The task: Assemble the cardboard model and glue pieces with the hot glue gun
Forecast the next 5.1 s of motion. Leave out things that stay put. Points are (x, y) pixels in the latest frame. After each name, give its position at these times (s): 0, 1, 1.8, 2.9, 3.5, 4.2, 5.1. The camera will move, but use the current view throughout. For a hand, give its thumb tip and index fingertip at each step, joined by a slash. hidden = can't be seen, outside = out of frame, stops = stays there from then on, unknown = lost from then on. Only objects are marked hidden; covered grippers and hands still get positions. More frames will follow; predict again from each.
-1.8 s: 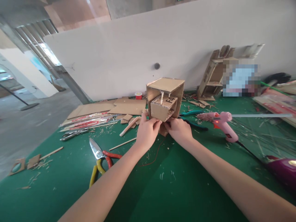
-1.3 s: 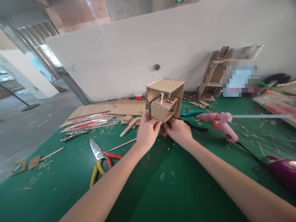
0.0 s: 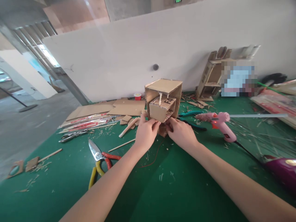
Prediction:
right hand: (169, 126)/(168, 124) (167, 124)/(167, 124) (168, 127)/(167, 127) (174, 125)/(176, 126) (175, 128)/(177, 129) (169, 124)/(166, 126) unknown

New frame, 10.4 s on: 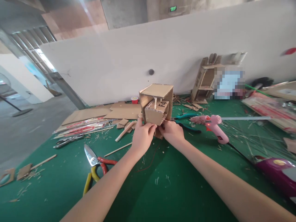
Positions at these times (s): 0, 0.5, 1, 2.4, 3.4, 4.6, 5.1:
right hand: (159, 126)/(161, 127) (160, 126)/(161, 126) (161, 125)/(163, 126) (161, 125)/(162, 126) (165, 129)/(159, 128) (163, 128)/(163, 130) (162, 129)/(159, 129)

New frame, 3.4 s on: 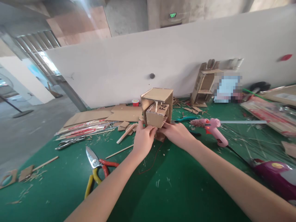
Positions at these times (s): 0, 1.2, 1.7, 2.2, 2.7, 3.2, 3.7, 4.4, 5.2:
right hand: (166, 131)/(160, 131) (164, 130)/(163, 133) (163, 131)/(160, 131) (171, 129)/(169, 130) (164, 133)/(161, 132) (158, 136)/(158, 128) (160, 137)/(159, 130) (160, 138)/(161, 130) (163, 138)/(159, 137)

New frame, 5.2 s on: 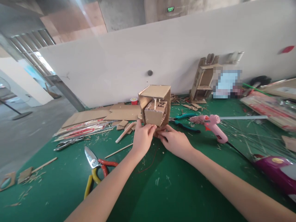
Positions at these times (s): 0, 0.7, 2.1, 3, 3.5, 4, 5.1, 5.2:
right hand: (162, 136)/(158, 136) (162, 137)/(157, 135) (160, 136)/(155, 136) (157, 133)/(154, 134) (156, 135)/(154, 132) (156, 135)/(153, 133) (161, 138)/(159, 123) (161, 138)/(158, 123)

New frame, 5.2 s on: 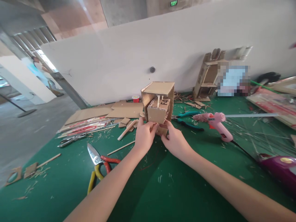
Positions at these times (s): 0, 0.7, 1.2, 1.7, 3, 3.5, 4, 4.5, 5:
left hand: (156, 124)/(157, 125) (156, 124)/(157, 124) (154, 132)/(157, 128) (155, 133)/(156, 131) (157, 132)/(157, 132) (158, 132)/(159, 128) (157, 131)/(158, 132) (157, 131)/(158, 133) (158, 134)/(159, 133)
right hand: (164, 136)/(161, 121) (160, 131)/(158, 126) (159, 131)/(156, 124) stops

